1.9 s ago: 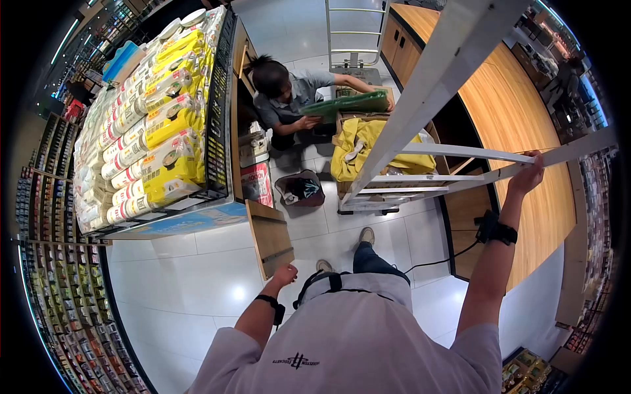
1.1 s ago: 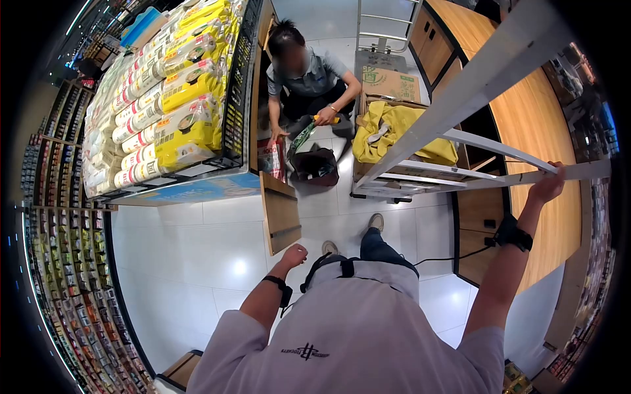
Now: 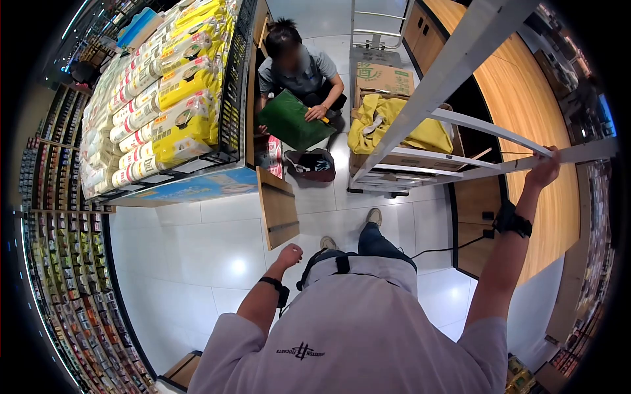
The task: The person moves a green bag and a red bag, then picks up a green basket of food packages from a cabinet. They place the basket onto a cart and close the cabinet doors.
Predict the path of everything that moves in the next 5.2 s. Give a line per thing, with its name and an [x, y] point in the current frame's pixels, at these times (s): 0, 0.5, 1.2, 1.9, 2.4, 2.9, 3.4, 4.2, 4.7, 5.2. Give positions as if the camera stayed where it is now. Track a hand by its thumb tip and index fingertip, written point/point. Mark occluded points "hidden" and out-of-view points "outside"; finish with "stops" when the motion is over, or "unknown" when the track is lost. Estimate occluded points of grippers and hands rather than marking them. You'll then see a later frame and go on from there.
green bag: [294, 120] [303, 142] [304, 136] [314, 126] [302, 131] [298, 128] [297, 129] [289, 131] stops

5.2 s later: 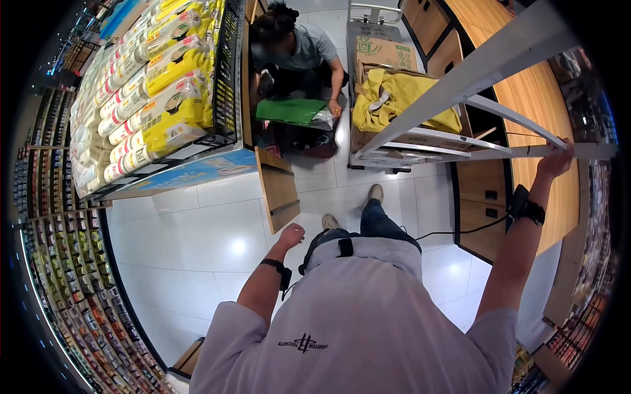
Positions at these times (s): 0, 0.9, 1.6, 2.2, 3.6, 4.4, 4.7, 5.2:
green bag: [293, 111] hidden [319, 98] [329, 106] [329, 117] [334, 122] [330, 131] [332, 133]
red bag: [314, 143] [314, 143] [314, 143] [314, 143] [300, 137] [311, 115] [313, 107] [320, 112]

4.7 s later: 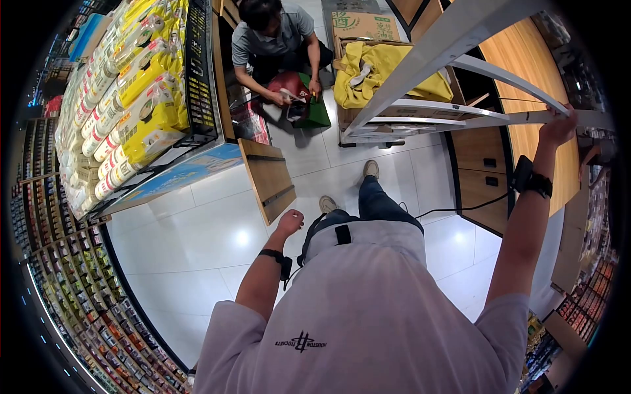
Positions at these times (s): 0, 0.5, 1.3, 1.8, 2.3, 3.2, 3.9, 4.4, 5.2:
green bag: [314, 112] [316, 114] [303, 119] [326, 119] [359, 109] [331, 84] [333, 92] [343, 86] [338, 101]
red bag: [289, 91] [297, 95] [299, 106] [318, 105] hidden hidden hidden hidden hidden
left hand: [302, 214]/[301, 216] [302, 214]/[301, 216] [302, 213]/[301, 215] [310, 174]/[308, 169] [443, 71]/[434, 52] [439, 66]/[433, 60] [439, 66]/[431, 58] [440, 65]/[436, 54] [438, 63]/[433, 52]

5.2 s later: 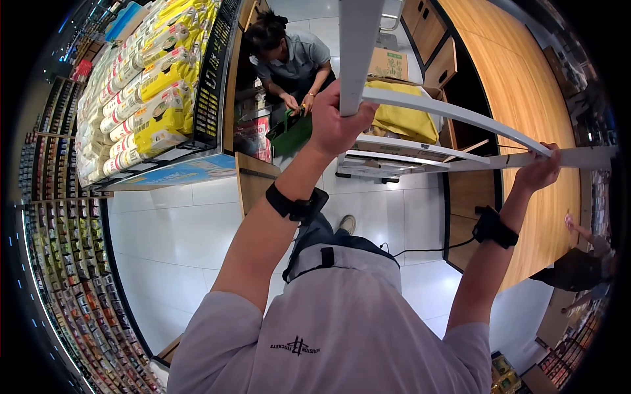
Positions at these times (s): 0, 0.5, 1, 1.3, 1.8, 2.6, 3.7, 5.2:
green bag: [291, 133] [288, 126] [258, 145] [253, 152] hidden hidden hidden hidden
left hand: [375, 101]/[374, 90] [374, 102]/[373, 93] [374, 102]/[373, 90] [373, 102]/[372, 91] [373, 101]/[371, 91] [373, 102]/[372, 90] [372, 100]/[371, 89] [369, 96]/[362, 96]

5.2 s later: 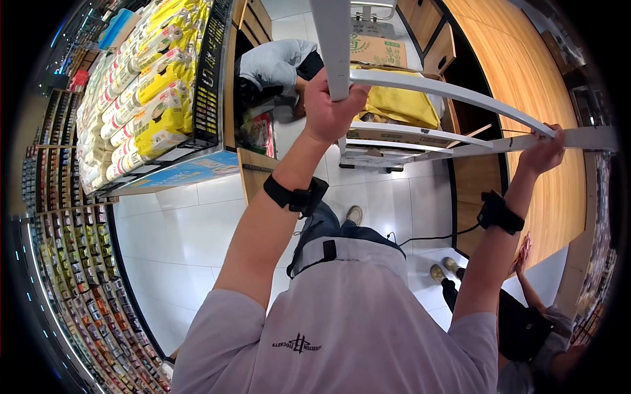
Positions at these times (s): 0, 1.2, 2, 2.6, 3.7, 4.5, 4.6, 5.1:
left hand: [366, 80]/[359, 81] [348, 78]/[347, 83] [344, 77]/[340, 81] [345, 77]/[340, 79] [345, 75]/[341, 83] stops

